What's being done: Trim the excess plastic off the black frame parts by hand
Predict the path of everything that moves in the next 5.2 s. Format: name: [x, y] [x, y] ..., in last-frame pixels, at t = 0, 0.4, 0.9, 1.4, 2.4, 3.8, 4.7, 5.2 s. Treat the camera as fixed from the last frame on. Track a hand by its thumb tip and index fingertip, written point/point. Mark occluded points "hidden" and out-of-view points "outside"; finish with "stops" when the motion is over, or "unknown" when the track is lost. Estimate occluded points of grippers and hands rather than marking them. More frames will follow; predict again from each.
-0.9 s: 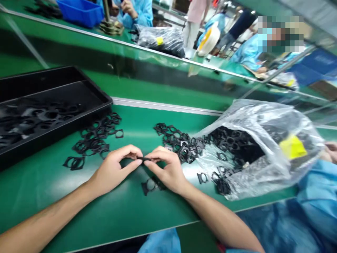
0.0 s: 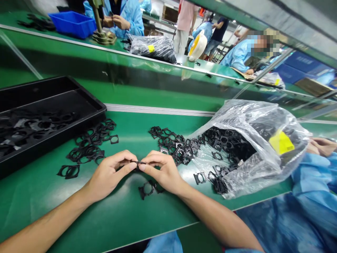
black plastic frame part: [138, 164] [138, 161] [137, 154] [136, 160] hidden hidden hidden hidden
black plastic frame part: hidden hidden hidden hidden hidden [146, 156] [137, 153] [140, 148]
left hand: [137, 161]/[137, 165] [137, 155]/[137, 158] [136, 157]/[138, 151] [131, 159]/[134, 157] [37, 109]/[41, 102] [130, 153]/[132, 153] [132, 152]/[133, 153] [128, 149]/[128, 147]
right hand: [137, 167]/[138, 168] [137, 161]/[140, 163] [137, 154]/[139, 155] [137, 159]/[137, 157] [159, 138]/[156, 133] [142, 150]/[144, 146] [136, 157]/[142, 155] [139, 150]/[147, 150]

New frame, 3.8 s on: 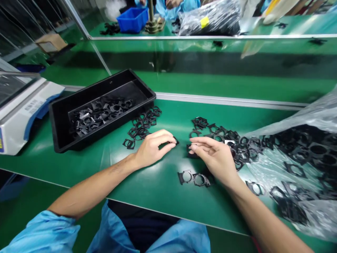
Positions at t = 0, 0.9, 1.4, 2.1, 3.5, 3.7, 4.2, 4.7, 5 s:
black plastic frame part: [192, 150] [183, 145] [186, 142] [180, 149] [179, 151] [178, 152] [178, 153] [182, 149] [181, 149]
left hand: [175, 144]/[176, 145] [179, 143]/[178, 145] [175, 140]/[174, 138] [177, 143]/[177, 143] [177, 145]/[178, 148] [177, 146]/[178, 148] [176, 147]/[178, 149] [177, 146]/[176, 145] [177, 147]/[176, 146]
right hand: [189, 144]/[189, 141] [184, 149]/[188, 149] [187, 143]/[193, 144] [181, 150]/[185, 150] [180, 153]/[185, 153] [180, 153]/[184, 155] [179, 154]/[183, 155] [183, 151]/[185, 153] [183, 152]/[183, 155]

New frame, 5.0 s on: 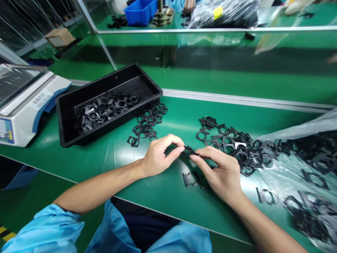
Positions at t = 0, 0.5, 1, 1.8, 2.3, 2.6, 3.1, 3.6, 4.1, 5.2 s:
black plastic frame part: [189, 151] [189, 153] [190, 153] [190, 153] [190, 152] [190, 149] [187, 152] [189, 152] [190, 155] [187, 158]
left hand: [184, 148]/[183, 147] [186, 150]/[184, 151] [183, 148]/[189, 149] [185, 151]/[187, 151] [183, 149]/[185, 151] [182, 147]/[184, 150] [179, 146]/[182, 151] [188, 157]/[188, 157] [188, 158]/[189, 157] [185, 153]/[189, 153]
right hand: [191, 154]/[191, 157] [190, 153]/[194, 160] [196, 146]/[192, 145] [195, 153]/[193, 156] [195, 154]/[196, 155] [198, 149]/[199, 152] [193, 151]/[196, 159] [192, 151]/[194, 160] [192, 153]/[194, 160] [190, 150]/[194, 161]

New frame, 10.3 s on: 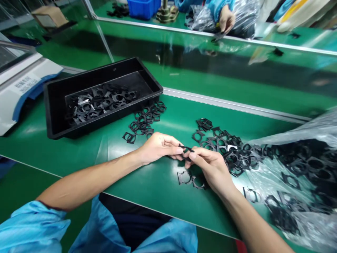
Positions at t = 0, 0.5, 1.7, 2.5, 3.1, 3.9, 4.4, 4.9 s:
left hand: [188, 152]/[184, 149] [186, 152]/[184, 150] [188, 160]/[185, 159] [188, 153]/[184, 151] [189, 153]/[184, 151] [185, 146]/[182, 142] [182, 152]/[183, 149] [181, 150]/[184, 150]
right hand: [189, 151]/[186, 160] [188, 154]/[188, 161] [189, 156]/[189, 158] [189, 154]/[191, 151] [189, 154]/[191, 151] [189, 151]/[188, 148] [190, 151]/[188, 152] [189, 153]/[187, 152]

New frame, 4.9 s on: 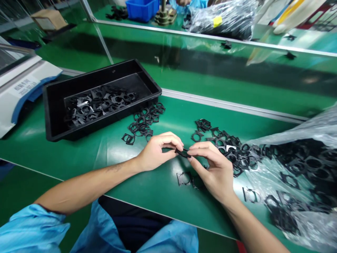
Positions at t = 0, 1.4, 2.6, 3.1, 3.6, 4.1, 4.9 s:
black plastic frame part: hidden [196, 144] [187, 151] [184, 154] [185, 155] [189, 151] [189, 155]
left hand: [180, 150]/[183, 151] [148, 137]/[154, 138] [183, 149]/[185, 149] [182, 148]/[185, 149] [182, 151]/[186, 154] [183, 148]/[181, 150] [184, 150]/[182, 154]
right hand: [188, 153]/[187, 153] [196, 145]/[192, 143] [189, 149]/[191, 150] [186, 154]/[188, 155] [186, 157]/[188, 155] [191, 153]/[192, 152] [191, 154]/[193, 160]

